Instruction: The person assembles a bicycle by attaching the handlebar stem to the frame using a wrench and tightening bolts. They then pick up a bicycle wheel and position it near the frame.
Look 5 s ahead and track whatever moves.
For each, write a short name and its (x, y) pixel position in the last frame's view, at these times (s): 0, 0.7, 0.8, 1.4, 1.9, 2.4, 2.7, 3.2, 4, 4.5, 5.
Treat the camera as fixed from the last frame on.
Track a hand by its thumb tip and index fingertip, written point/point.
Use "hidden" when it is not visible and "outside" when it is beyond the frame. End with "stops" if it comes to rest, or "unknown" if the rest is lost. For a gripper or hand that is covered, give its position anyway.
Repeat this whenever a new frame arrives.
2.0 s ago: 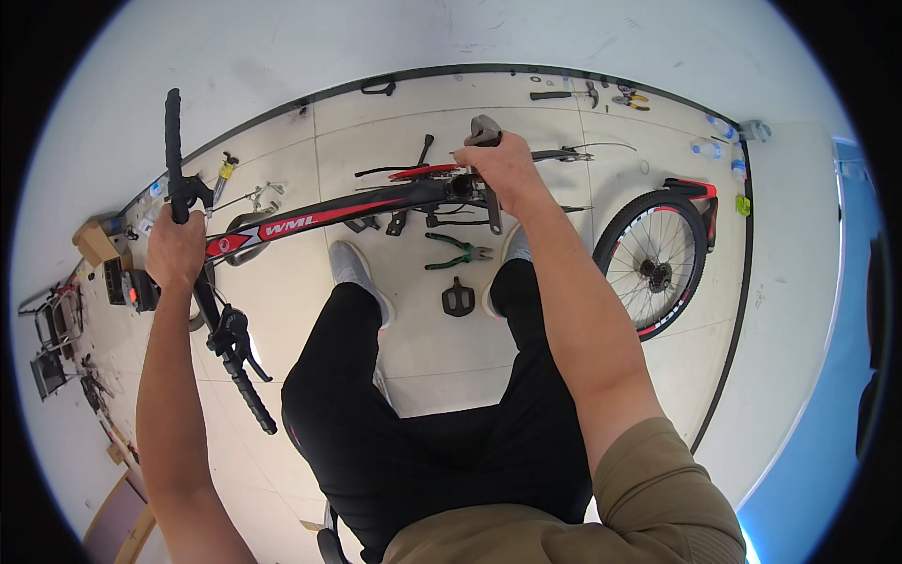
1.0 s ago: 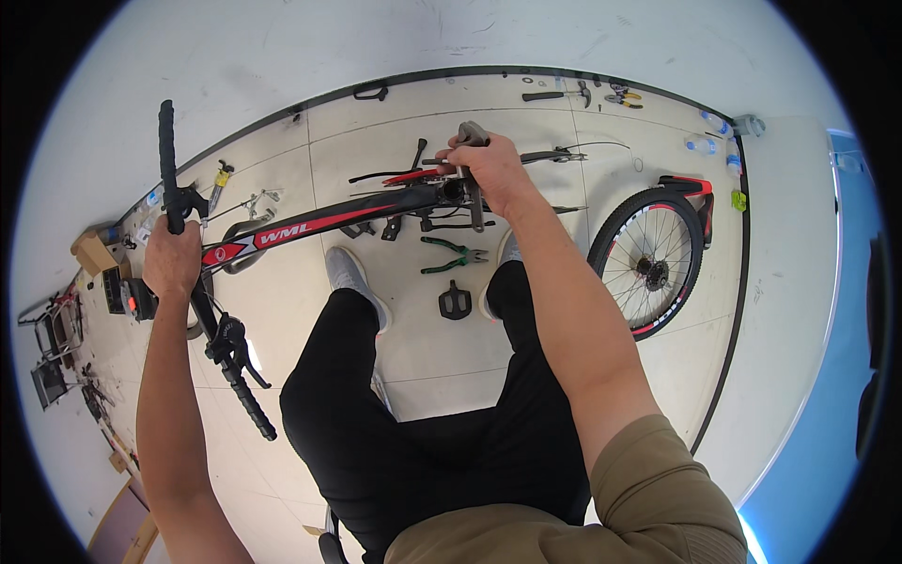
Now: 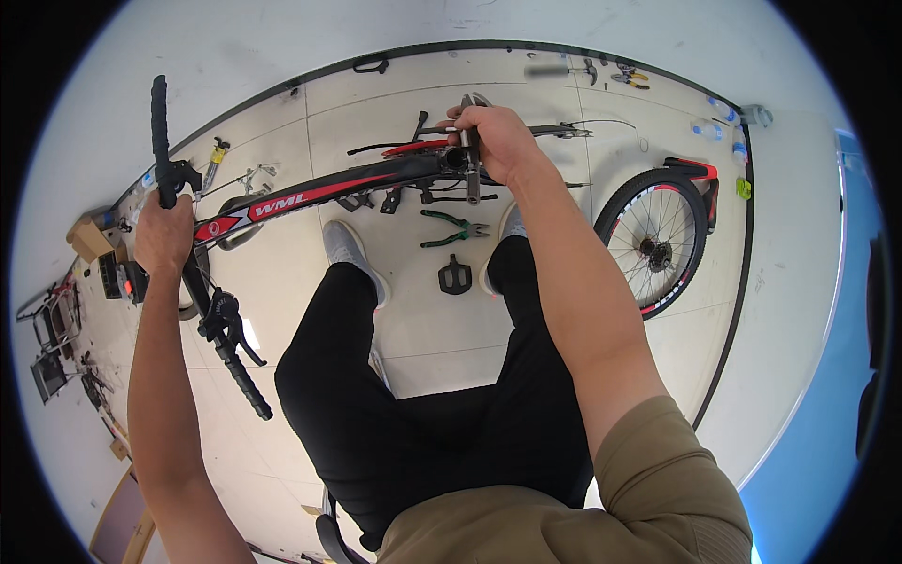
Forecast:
adjustable wrench: (472, 144) (499, 115) (520, 95) (434, 302) (425, 229) stops
right hand: (460, 120)/(452, 116) (487, 107)/(489, 110) (498, 96)/(502, 96) (425, 295)/(426, 298) (468, 264)/(464, 267) (393, 229)/(384, 222) (497, 117)/(493, 112) (468, 118)/(460, 123) (462, 121)/(464, 120) (464, 122)/(458, 114) (472, 124)/(467, 120)

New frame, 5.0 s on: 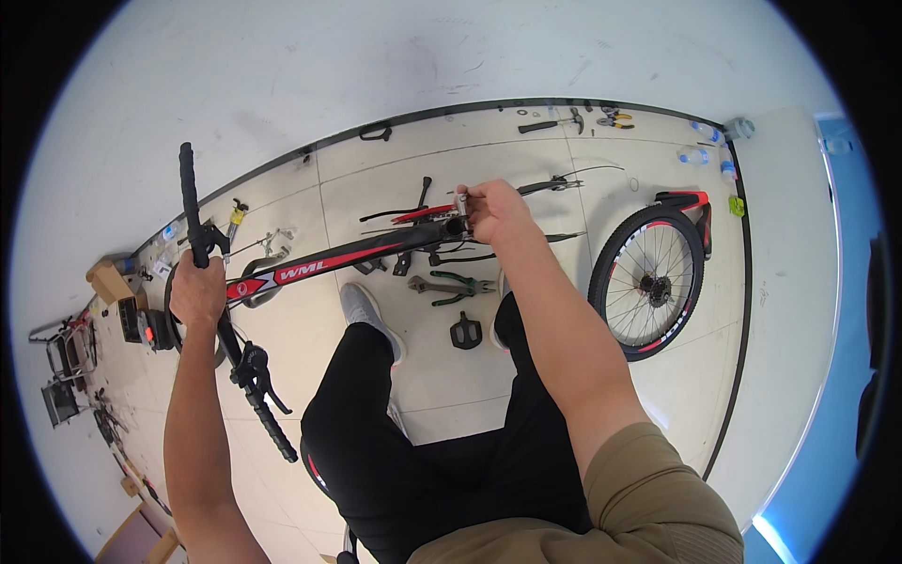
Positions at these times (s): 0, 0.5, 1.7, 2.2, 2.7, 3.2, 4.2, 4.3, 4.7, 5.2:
seat clamp quick-release lever: (461, 203) (459, 195) (442, 197) (455, 204) (449, 206) (453, 208) (472, 204) stops
right hand: (467, 191)/(463, 187) (461, 179)/(451, 174) (433, 191)/(435, 190) (453, 194)/(450, 188) (458, 198)/(444, 197) (460, 193)/(454, 201) (475, 191)/(475, 203) (476, 193)/(478, 204) (467, 199)/(491, 201) (477, 193)/(477, 195)

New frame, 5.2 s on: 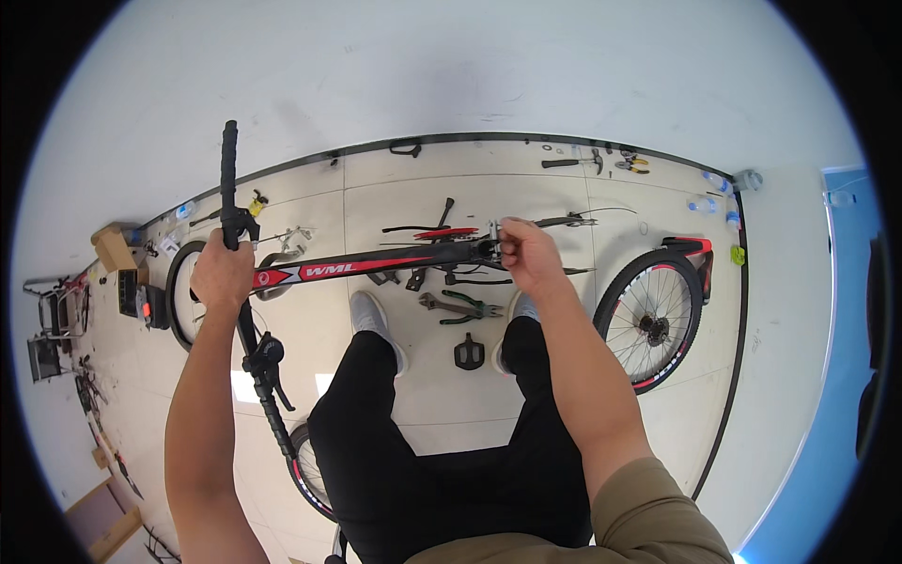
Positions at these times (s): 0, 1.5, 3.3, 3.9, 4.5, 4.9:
black and red bicycle frame with handlebar: (361, 264) (359, 263) (353, 241) (347, 245) stops
seat clamp quick-release lever: (498, 230) (501, 221) (500, 201) (502, 203) (475, 217) (486, 214)
left hand: (242, 244)/(229, 246) (239, 245)/(228, 244) (236, 207)/(226, 224) (233, 207)/(222, 217) (225, 212)/(213, 213) (224, 215)/(212, 212)
right hand: (507, 221)/(506, 222) (500, 219)/(500, 217) (503, 191)/(495, 190) (502, 194)/(500, 191) (483, 204)/(473, 188) (495, 196)/(474, 195)

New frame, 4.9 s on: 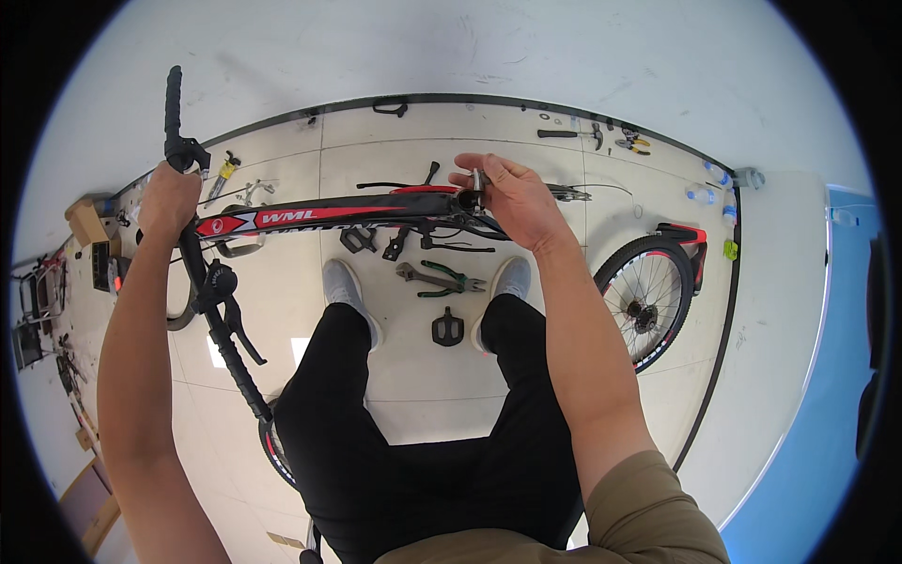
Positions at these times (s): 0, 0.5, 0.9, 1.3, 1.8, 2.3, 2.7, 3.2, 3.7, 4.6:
seat clamp quick-release lever: (476, 179) (476, 181) (477, 183) (483, 181) (477, 176) (477, 180) (461, 181) (459, 178) (456, 179) (478, 176)
right hand: (488, 159)/(464, 157) (479, 165)/(464, 163) (476, 163)/(458, 164) (491, 185)/(487, 179) (484, 145)/(471, 161) (461, 150)/(469, 166) (439, 161)/(453, 168) (452, 167)/(449, 164) (465, 173)/(448, 159) (471, 165)/(457, 153)

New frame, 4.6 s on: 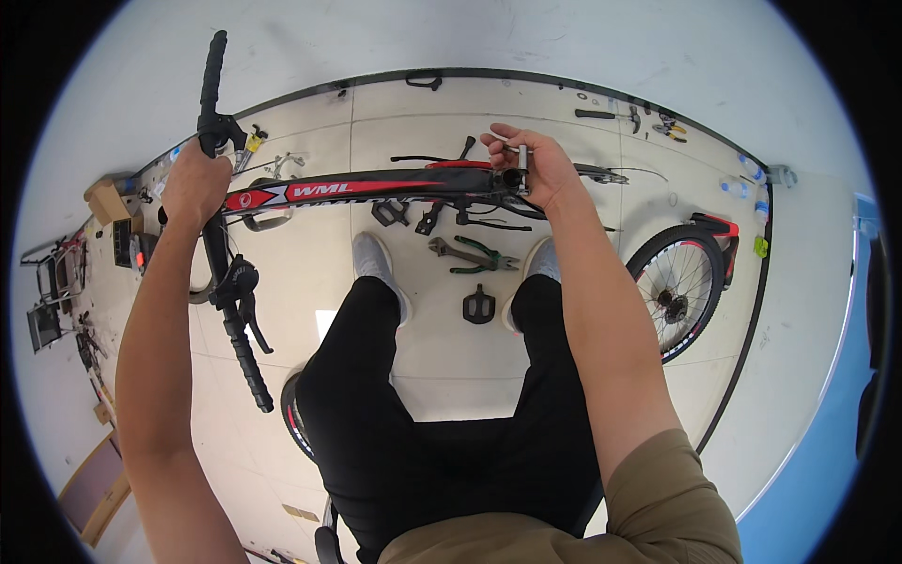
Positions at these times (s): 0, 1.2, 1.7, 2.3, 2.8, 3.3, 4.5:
right hand: (511, 141)/(495, 128) (514, 134)/(512, 138) (531, 137)/(514, 132) (533, 143)/(523, 141) (534, 139)/(524, 143) (514, 147)/(522, 147) (515, 140)/(507, 133)

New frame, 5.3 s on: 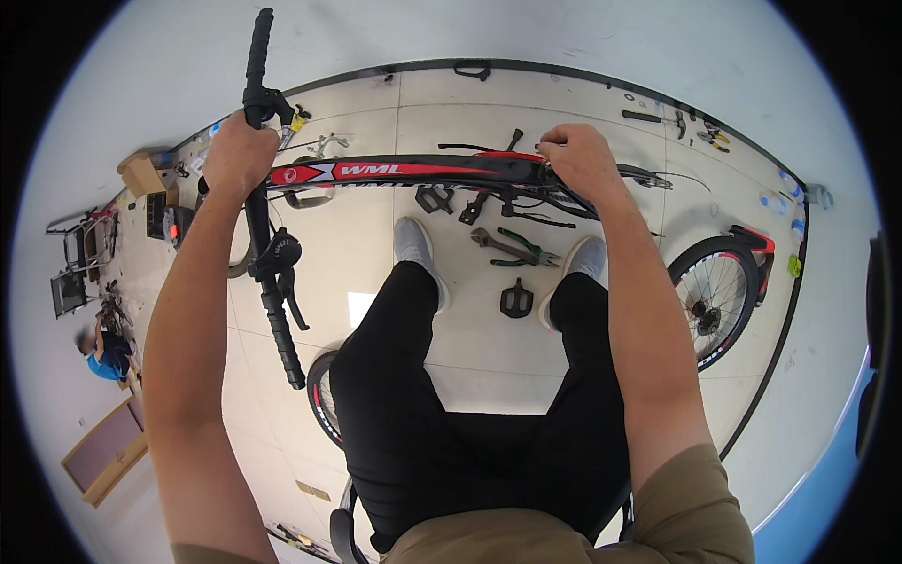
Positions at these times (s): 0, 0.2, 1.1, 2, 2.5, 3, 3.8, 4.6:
seat clamp quick-release lever: (545, 154) (544, 152) (548, 151) (572, 156) (582, 155) (574, 153) (573, 152) (553, 145)
right hand: (545, 146)/(545, 145) (550, 147)/(544, 145) (538, 126)/(538, 124) (604, 142)/(589, 141) (592, 155)/(588, 147) (592, 151)/(584, 147) (584, 138)/(585, 154) (566, 154)/(549, 133)

